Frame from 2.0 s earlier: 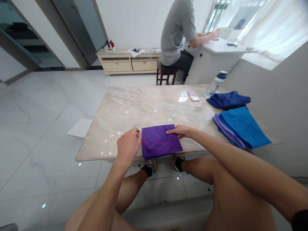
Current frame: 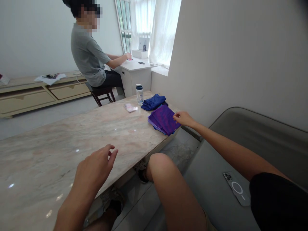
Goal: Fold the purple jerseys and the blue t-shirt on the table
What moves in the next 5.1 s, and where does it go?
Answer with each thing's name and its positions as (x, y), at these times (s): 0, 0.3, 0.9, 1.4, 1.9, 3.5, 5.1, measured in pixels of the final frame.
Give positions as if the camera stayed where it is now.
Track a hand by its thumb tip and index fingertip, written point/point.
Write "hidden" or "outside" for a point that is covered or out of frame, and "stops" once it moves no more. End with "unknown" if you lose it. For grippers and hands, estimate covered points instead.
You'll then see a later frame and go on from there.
purple jersey with pink striped sleeve: (165, 119) (164, 120) (151, 112) hidden hidden (58, 155) (111, 161)
left hand: (115, 150)/(114, 151) (116, 150)/(115, 150) (98, 191)/(102, 188) unknown
right hand: (173, 118)/(173, 120) (159, 124)/(163, 118) (150, 87)/(150, 93) unknown

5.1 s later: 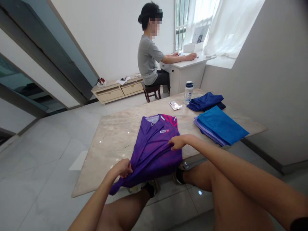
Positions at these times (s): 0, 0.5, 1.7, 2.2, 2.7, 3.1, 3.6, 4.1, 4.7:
purple jersey with pink striped sleeve: (155, 149) (158, 156) (155, 159) (159, 161) (158, 160) (157, 159) (157, 159) (155, 159) (148, 164)
left hand: (131, 168)/(129, 168) (153, 143)/(149, 141) (134, 146)/(132, 146) (133, 152)/(132, 152) (134, 152)/(132, 152) (134, 152)/(132, 152) (133, 152)/(132, 152) (133, 149)/(131, 150) (86, 166)/(90, 159)
right hand: (172, 150)/(166, 145) (168, 146)/(164, 142) (171, 137)/(174, 132) (174, 139)/(176, 139) (174, 139)/(176, 140) (174, 140)/(176, 140) (174, 140)/(176, 139) (171, 134)/(173, 134) (191, 108)/(184, 108)

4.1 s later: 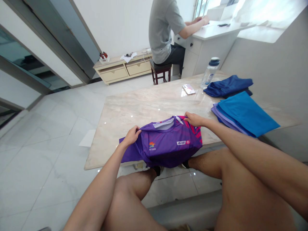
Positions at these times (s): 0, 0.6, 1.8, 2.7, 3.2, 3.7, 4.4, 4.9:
purple jersey with pink striped sleeve: (165, 143) (175, 154) (166, 138) (163, 139) (161, 133) (158, 131) (160, 138) (161, 139)
left hand: (142, 132)/(139, 133) (100, 146)/(102, 138) (128, 136)/(129, 133) (137, 129)/(133, 124) (135, 114)/(132, 111) (141, 124)/(139, 118) (138, 144)/(137, 145) (122, 141)/(118, 136)
right hand: (184, 120)/(184, 120) (248, 80)/(228, 83) (189, 112)/(185, 108) (176, 120)/(176, 113) (167, 107)/(169, 101) (170, 119)/(168, 111) (189, 122)/(184, 124) (190, 123)/(189, 121)

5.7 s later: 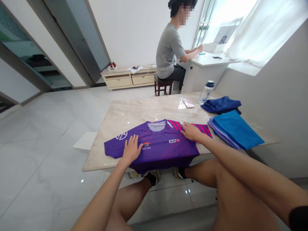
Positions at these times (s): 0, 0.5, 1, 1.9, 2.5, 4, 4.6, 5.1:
left hand: (140, 143)/(137, 136) (142, 137)/(139, 129) (147, 136)/(147, 131) (149, 141)/(147, 137) (145, 145)/(145, 143) (115, 144)/(111, 148) (144, 132)/(141, 128) (140, 133)/(138, 128)
right hand: (181, 130)/(180, 124) (166, 128)/(168, 122) (162, 129)/(161, 124) (202, 127)/(202, 124) (198, 126)/(202, 130) (178, 128)/(179, 132) (176, 128)/(177, 132) (183, 131)/(181, 130)

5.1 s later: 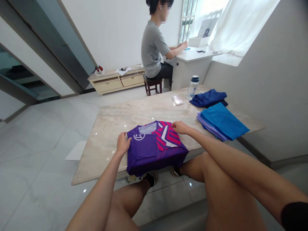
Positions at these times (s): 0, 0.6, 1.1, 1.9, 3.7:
purple jersey with pink striped sleeve: (154, 148) (154, 147) (155, 151) (154, 135) (151, 127)
left hand: (131, 137)/(128, 132) (136, 137)/(132, 138) (131, 144)/(131, 144) (124, 105)/(124, 104) (149, 140)/(152, 141)
right hand: (173, 129)/(171, 128) (168, 130)/(168, 126) (172, 130)/(170, 128) (161, 95)/(162, 95) (182, 126)/(181, 129)

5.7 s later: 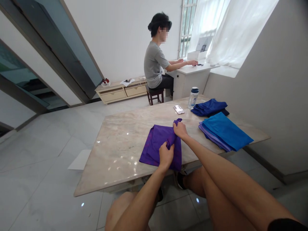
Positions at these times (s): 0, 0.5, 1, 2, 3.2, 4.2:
purple jersey with pink striped sleeve: (161, 146) (161, 147) (159, 147) (160, 150) (159, 147) (159, 133)
left hand: (173, 144)/(172, 144) (151, 149)/(152, 155) (143, 152)/(143, 154) (145, 162)/(143, 162) (147, 141)/(146, 143) (144, 132)/(143, 133)
right hand: (174, 123)/(175, 127) (160, 128)/(161, 130) unknown

